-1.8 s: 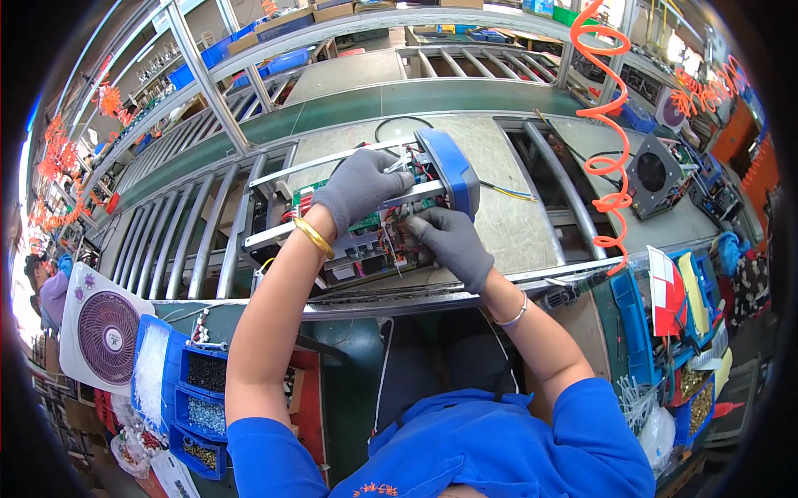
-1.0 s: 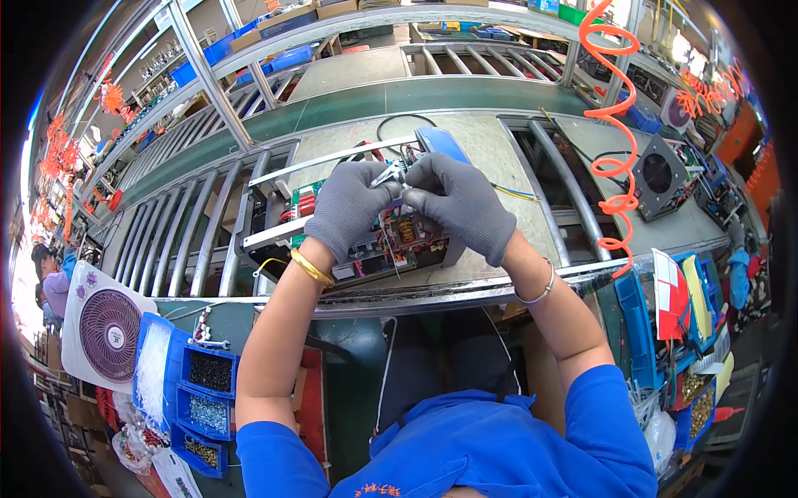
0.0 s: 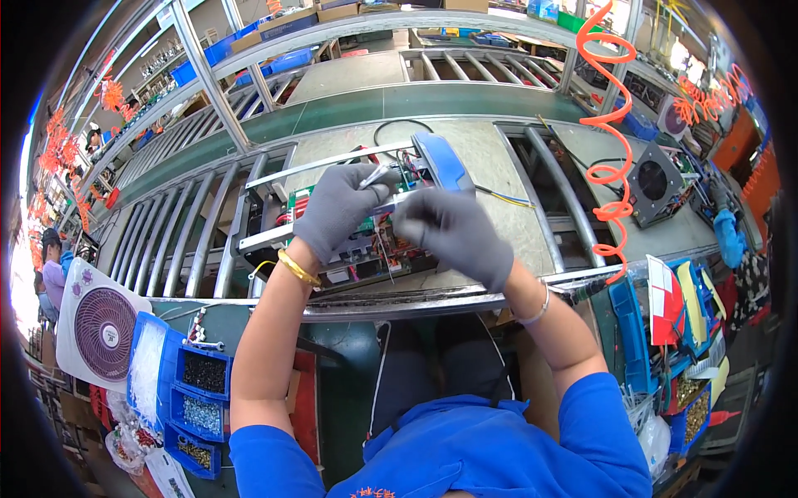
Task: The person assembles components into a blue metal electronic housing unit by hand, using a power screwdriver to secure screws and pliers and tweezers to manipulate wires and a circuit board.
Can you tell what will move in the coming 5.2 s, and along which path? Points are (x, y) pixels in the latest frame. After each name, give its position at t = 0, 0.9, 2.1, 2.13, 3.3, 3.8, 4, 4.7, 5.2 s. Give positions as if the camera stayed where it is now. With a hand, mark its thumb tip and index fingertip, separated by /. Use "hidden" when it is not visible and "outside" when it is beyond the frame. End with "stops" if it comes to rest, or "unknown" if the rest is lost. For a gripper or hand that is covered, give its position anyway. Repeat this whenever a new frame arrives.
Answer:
bunch of white zip ties: (374, 176) (351, 281) (411, 282) (412, 280) hidden (370, 275) (382, 265) (380, 306) (406, 299)
left hand: (387, 191)/(396, 179) (365, 268)/(369, 256) (419, 282)/(400, 270) (421, 280)/(402, 269) (406, 261)/(406, 270) (385, 268)/(391, 274) (396, 259)/(401, 266) (387, 272)/(392, 282) (395, 263)/(401, 275)
right hand: (402, 230)/(403, 220) (421, 285)/(417, 263) (421, 272)/(420, 261) (429, 267)/(427, 257) (442, 255)/(439, 246) (423, 257)/(422, 245) (415, 260)/(416, 250) (409, 259)/(410, 251) (418, 265)/(420, 255)

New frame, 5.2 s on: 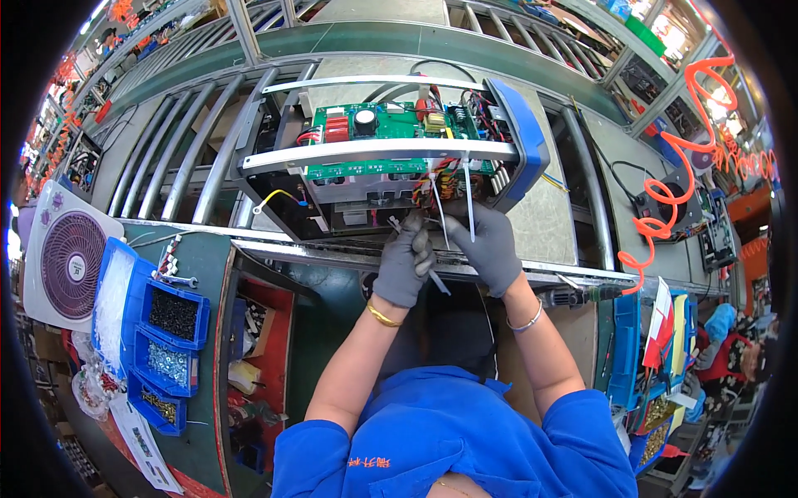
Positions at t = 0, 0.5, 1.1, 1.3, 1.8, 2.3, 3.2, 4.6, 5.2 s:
blue metal electronic housing unit: (393, 158) (393, 158) (390, 158) (389, 157) (393, 152) (396, 154) (381, 153) stops
bunch of white zip ties: (420, 258) (429, 256) (410, 258) (404, 225) (411, 215) (409, 213) (417, 250) (435, 279) hidden
left hand: (417, 215)/(419, 229) (416, 214)/(419, 240) (423, 219)/(426, 234) (422, 217)/(408, 206) (418, 210)/(415, 196) (419, 214)/(404, 205) (428, 244)/(419, 243) (442, 222)/(443, 227) (427, 216)/(423, 216)
right hand: (445, 223)/(447, 212) (445, 224)/(446, 212) (439, 236)/(439, 225) (432, 251)/(431, 240) (421, 236)/(423, 227) (463, 210)/(458, 212) (429, 212)/(438, 221) (458, 227)/(466, 205) (449, 226)/(442, 212)

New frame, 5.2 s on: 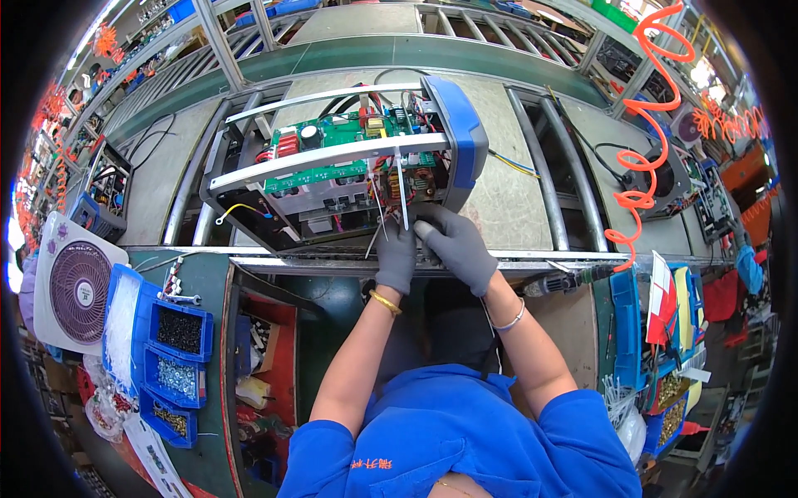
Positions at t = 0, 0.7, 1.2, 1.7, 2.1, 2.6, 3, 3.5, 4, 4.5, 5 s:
single white zip tie: hidden hidden hidden hidden hidden (439, 195) (423, 203) (419, 198) (415, 199) (410, 200) (407, 199)
left hand: (404, 219)/(403, 220) (398, 223)/(396, 216) (400, 226)/(397, 215) (398, 227)/(397, 217) (400, 229)/(395, 213) (389, 207)/(398, 208) (388, 208)/(395, 210) (389, 210)/(397, 203) (390, 208)/(396, 205) (385, 210)/(396, 207) (388, 206)/(389, 205)
right hand: (417, 224)/(412, 212) (400, 232)/(401, 220) (402, 232)/(410, 227) (404, 234)/(411, 227) (410, 228)/(411, 221) (467, 207)/(466, 194) (451, 214)/(452, 203) (450, 210)/(444, 199) (446, 205)/(441, 195) (441, 204)/(435, 193) (436, 203)/(431, 193)

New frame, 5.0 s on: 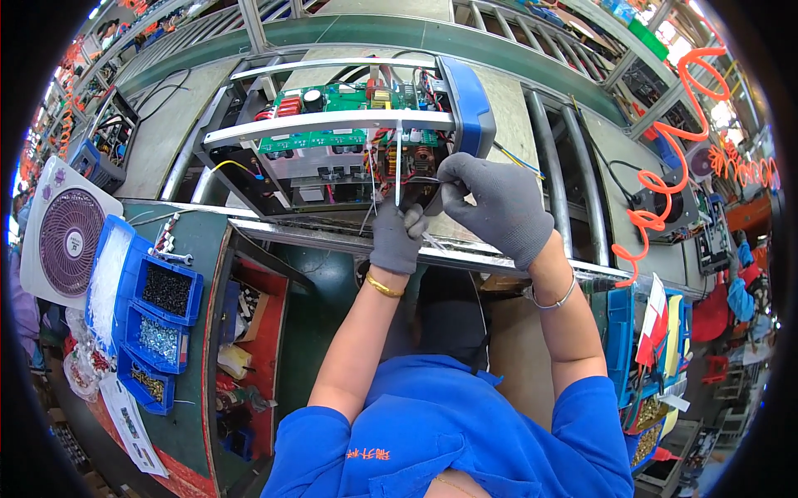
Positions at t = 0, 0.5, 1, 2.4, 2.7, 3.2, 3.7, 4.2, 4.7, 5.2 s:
blue metal electronic housing unit: (349, 136) (349, 136) (350, 136) (355, 138) (360, 136) (363, 137) (375, 141) (384, 145) (383, 146) (377, 146)
bunch of white zip ties: (430, 239) (428, 241) (429, 247) (429, 256) (433, 262) (384, 217) (399, 208) (418, 216) (414, 219) (409, 219)
single white zip tie: (424, 178) (412, 176) (402, 184) (377, 216) (382, 219) hidden hidden hidden hidden hidden
left hand: (399, 184)/(400, 184) (395, 187)/(400, 189) (399, 187)/(406, 195) (403, 195)/(401, 215) (405, 200)/(405, 221) (403, 204)/(396, 193) (425, 204)/(425, 196) (438, 204)/(424, 205) (436, 210)/(426, 210) (436, 204)/(426, 202)
right hand: (453, 187)/(449, 176) (431, 180)/(430, 171) (428, 186)/(423, 179) (421, 203)/(427, 194) (422, 206)/(426, 200) (428, 223)/(426, 215) (440, 209)/(443, 199) (456, 203)/(459, 193) (456, 212)/(458, 205) (450, 218)/(450, 211)

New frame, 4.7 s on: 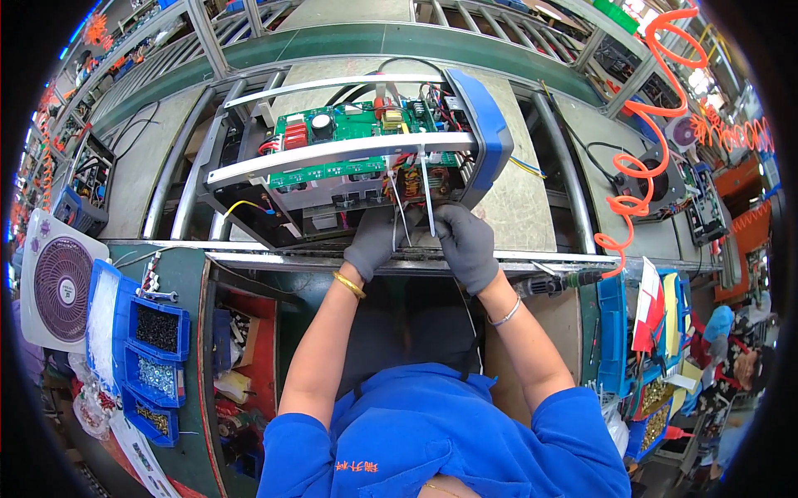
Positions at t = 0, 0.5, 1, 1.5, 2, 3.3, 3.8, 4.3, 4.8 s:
blue metal electronic housing unit: (357, 162) (350, 162) (350, 159) (347, 162) (348, 155) (390, 107) (391, 120) (390, 117) (388, 111)
bunch of white zip ties: (395, 232) (390, 233) (380, 233) (382, 244) (189, 264) (321, 98) (292, 101) (361, 72) (359, 66)
left hand: (416, 221)/(406, 221) (415, 215)/(406, 214) (406, 217)/(396, 214) (387, 239)/(385, 241) (197, 244)/(202, 229) (323, 100)/(328, 91) (365, 95)/(361, 83) (369, 72)/(365, 85) (372, 66)/(367, 82)
right hand: (436, 222)/(437, 215) (431, 229)/(430, 222) (426, 231)/(426, 219) (460, 248)/(463, 236) (446, 192)/(478, 166) (425, 68)/(421, 54) (402, 80)/(395, 67) (386, 64)/(381, 58) (394, 59)/(395, 49)

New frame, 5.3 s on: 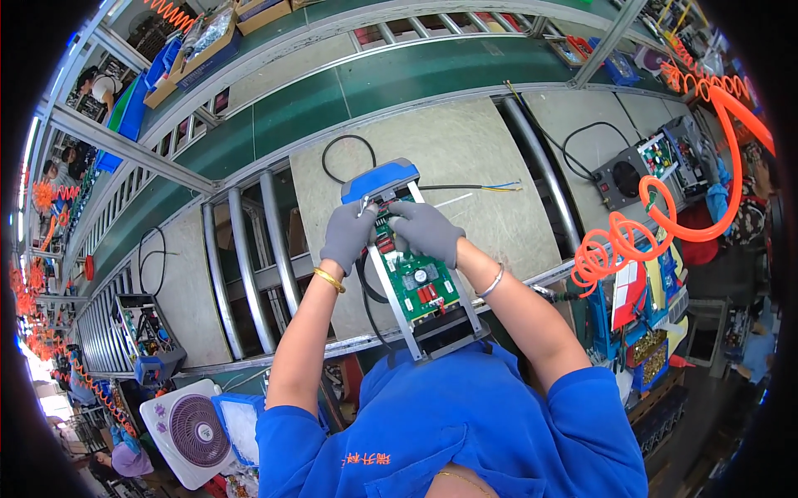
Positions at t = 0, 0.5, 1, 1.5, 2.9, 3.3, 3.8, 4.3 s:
bunch of white zip ties: (363, 207) (374, 214) (366, 211) (363, 210) (342, 217) (342, 216) (341, 226) (336, 220)
single white zip tie: hidden hidden (400, 220) (406, 215) (407, 205) (403, 213) stops
left hand: (374, 205)/(375, 220) (375, 217)/(368, 216) (375, 211)/(369, 220) (374, 210)/(373, 221) (358, 215)/(357, 222) (357, 215)/(360, 220) (352, 219)/(356, 224) (348, 218)/(340, 229)
right hand: (395, 222)/(390, 219) (384, 226)/(376, 228) (432, 227)/(431, 230) (436, 220)/(438, 231) (421, 207)/(424, 214) (418, 214)/(420, 222) (423, 222)/(420, 230) (415, 220)/(416, 230)

